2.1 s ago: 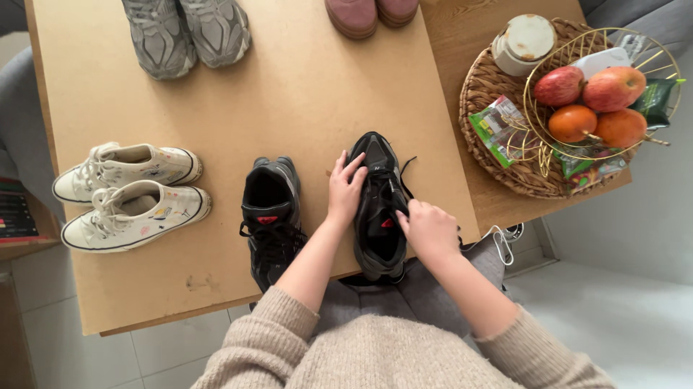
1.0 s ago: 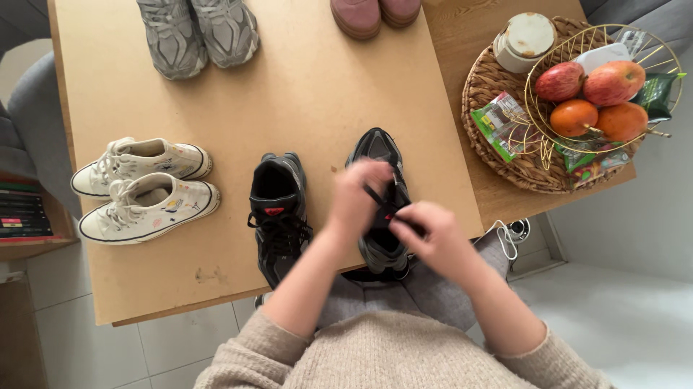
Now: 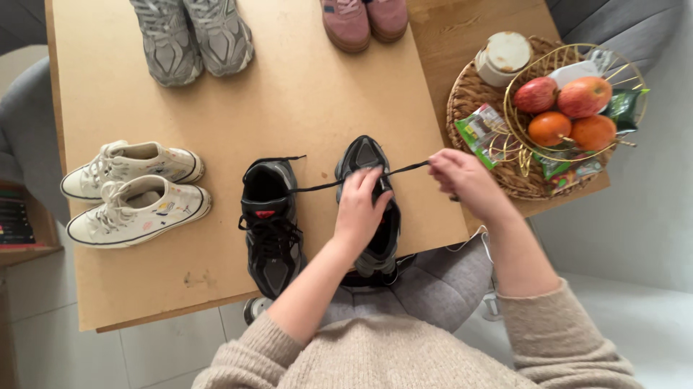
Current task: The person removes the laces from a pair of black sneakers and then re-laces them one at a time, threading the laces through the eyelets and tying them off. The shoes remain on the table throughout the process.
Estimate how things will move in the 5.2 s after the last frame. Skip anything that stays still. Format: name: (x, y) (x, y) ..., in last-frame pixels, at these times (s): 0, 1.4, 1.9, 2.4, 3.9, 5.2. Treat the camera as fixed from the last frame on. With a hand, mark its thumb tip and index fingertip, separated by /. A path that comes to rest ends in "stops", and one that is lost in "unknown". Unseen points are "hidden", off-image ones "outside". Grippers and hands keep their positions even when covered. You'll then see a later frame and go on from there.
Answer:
black shoelace: (388, 174) (397, 184) (387, 181) (384, 181) (385, 229) (363, 190)
black and gray sneaker: (370, 207) (369, 229) (374, 213) (375, 211) (373, 244) (378, 235)
left hand: (392, 189)/(383, 171) (367, 156)/(349, 150) (384, 205)/(377, 194) (382, 201)/(380, 192) (389, 235)/(380, 207) (354, 182)/(342, 181)
right hand: (434, 160)/(433, 172) (445, 197)/(435, 197) (391, 187)/(394, 188) (391, 188)/(394, 189) (396, 215)/(385, 222) (360, 202)/(357, 191)

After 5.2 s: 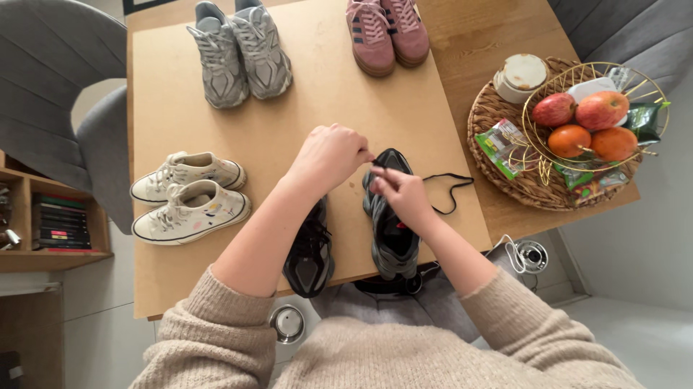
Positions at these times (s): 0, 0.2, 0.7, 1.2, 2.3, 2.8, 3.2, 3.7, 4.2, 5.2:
black shoelace: (379, 168) (389, 155) (397, 162) (381, 184) (388, 179) (411, 178) (413, 182) (415, 186) (396, 177) (391, 177)
black and gray sneaker: (393, 216) (393, 216) (393, 216) (393, 216) (392, 203) (395, 205) (392, 204) (392, 204) (390, 199) (386, 190)
left hand: (371, 156)/(360, 157) (380, 153)/(370, 156) (316, 223)/(317, 230) (330, 159)/(332, 157) (387, 186)/(380, 181) (381, 206)/(376, 184) (378, 206)/(373, 182) (383, 200)/(372, 173) (375, 200)/(371, 175) (393, 186)/(404, 195)
right hand: (376, 180)/(374, 172) (401, 147)/(393, 132) (463, 115)/(461, 114) (389, 184)/(393, 185) (393, 192)/(390, 185) (503, 154)/(493, 155) unknown

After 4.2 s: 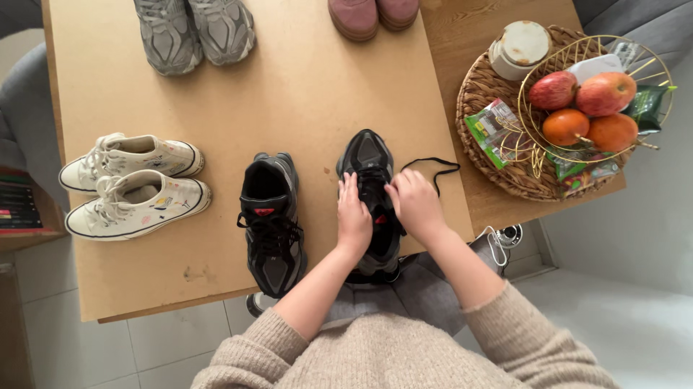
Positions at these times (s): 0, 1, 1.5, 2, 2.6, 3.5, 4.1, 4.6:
black shoelace: (381, 179) (375, 184) (351, 185) (358, 187) (450, 158) (390, 171) (391, 178) (388, 177)
left hand: (358, 201)/(354, 173) (378, 193)/(390, 203) (262, 183)/(271, 204) (270, 196)/(260, 187) (438, 155)/(435, 149) (398, 205)/(386, 188) stops
right hand: (387, 188)/(396, 190) (381, 231)/(384, 222) (390, 212)/(394, 203) (410, 186)/(407, 186) (480, 191)/(482, 186) (412, 171)/(408, 169) (402, 178)/(404, 173) (398, 184)/(401, 180)

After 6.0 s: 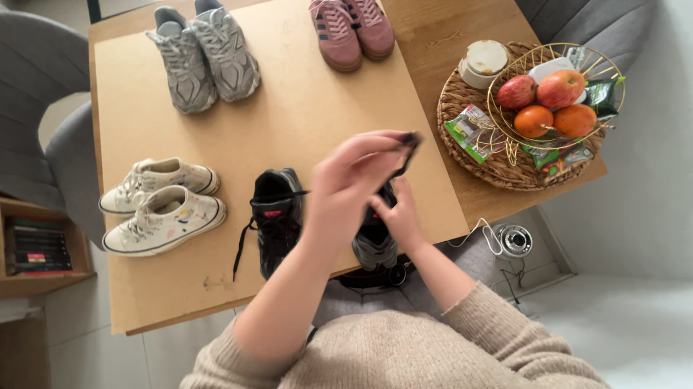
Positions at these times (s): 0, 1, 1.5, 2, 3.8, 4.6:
black shoelace: (398, 168) (363, 154) (358, 171) (369, 171) (397, 180) (391, 170)
black and gray sneaker: (375, 218) (378, 203) (378, 203) (375, 198) (378, 198) (377, 188)
left hand: (381, 165)/(390, 146) (258, 174)/(264, 173) (276, 200)/(284, 214) (356, 177)/(350, 171) (367, 196)/(353, 178) (385, 185)/(384, 173)
right hand: (380, 193)/(396, 175) (414, 149)/(413, 155) (384, 175)/(395, 171) (369, 191)/(373, 183) (635, 191)/(602, 196) (392, 189)/(400, 183)

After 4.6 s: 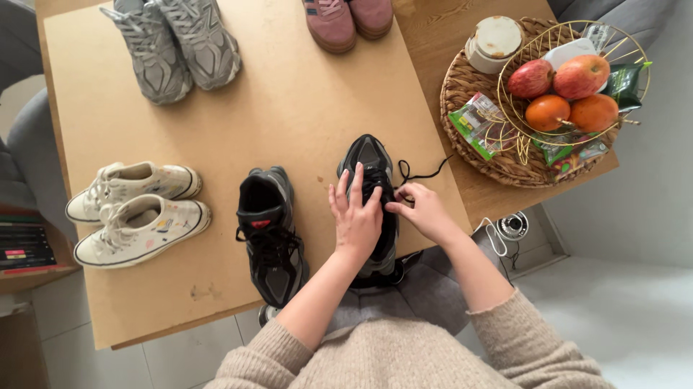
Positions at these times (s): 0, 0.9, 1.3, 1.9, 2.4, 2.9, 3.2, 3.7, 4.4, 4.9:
black shoelace: (388, 184) (398, 189) (385, 193) (396, 186) (364, 187) (374, 197) (372, 188) (374, 187) (371, 188) (375, 191)
left hand: (381, 202)/(380, 189) (398, 193)/(394, 174) (354, 189)/(349, 181) (393, 193)/(386, 182) (243, 145)/(248, 172) (400, 216)/(384, 206) (389, 207)/(377, 191) (391, 210)/(377, 189) (381, 204)/(385, 201) (380, 212)/(377, 213)
right hand: (388, 206)/(398, 197) (410, 212)/(411, 212) (418, 208)/(418, 208) (416, 205)/(417, 206) (434, 202)/(434, 207) (425, 201)/(419, 195) (403, 205)/(399, 199) (401, 196)/(399, 192) (392, 197)/(394, 192) (395, 208)/(404, 217)

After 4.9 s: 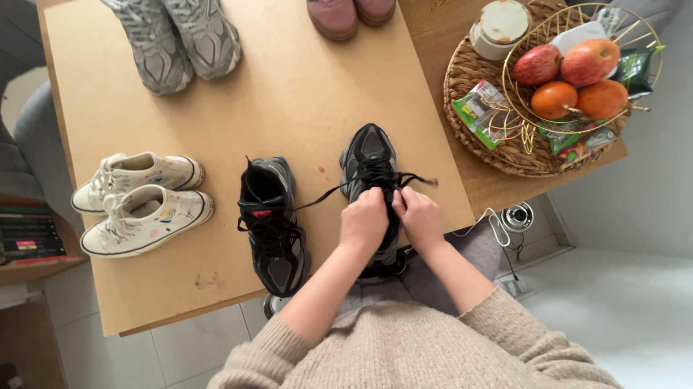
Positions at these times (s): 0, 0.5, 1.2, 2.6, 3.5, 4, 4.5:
black shoelace: (377, 176) (356, 259) (363, 174) (370, 178) (368, 184) (367, 204) (399, 224)
black and gray sneaker: (374, 192) (370, 210) (372, 200) stops
left hand: (381, 197)/(379, 198) (253, 273)/(272, 229) (349, 184)/(348, 180) (359, 186)/(356, 182) (368, 210)/(351, 188) (368, 212)/(351, 185) (395, 202)/(382, 208)
right hand: (396, 193)/(405, 202) (392, 203)/(400, 209) (379, 190)/(374, 166) (373, 205)/(376, 196) (381, 199)/(383, 198) (533, 230)/(502, 229) (448, 244)/(446, 255)

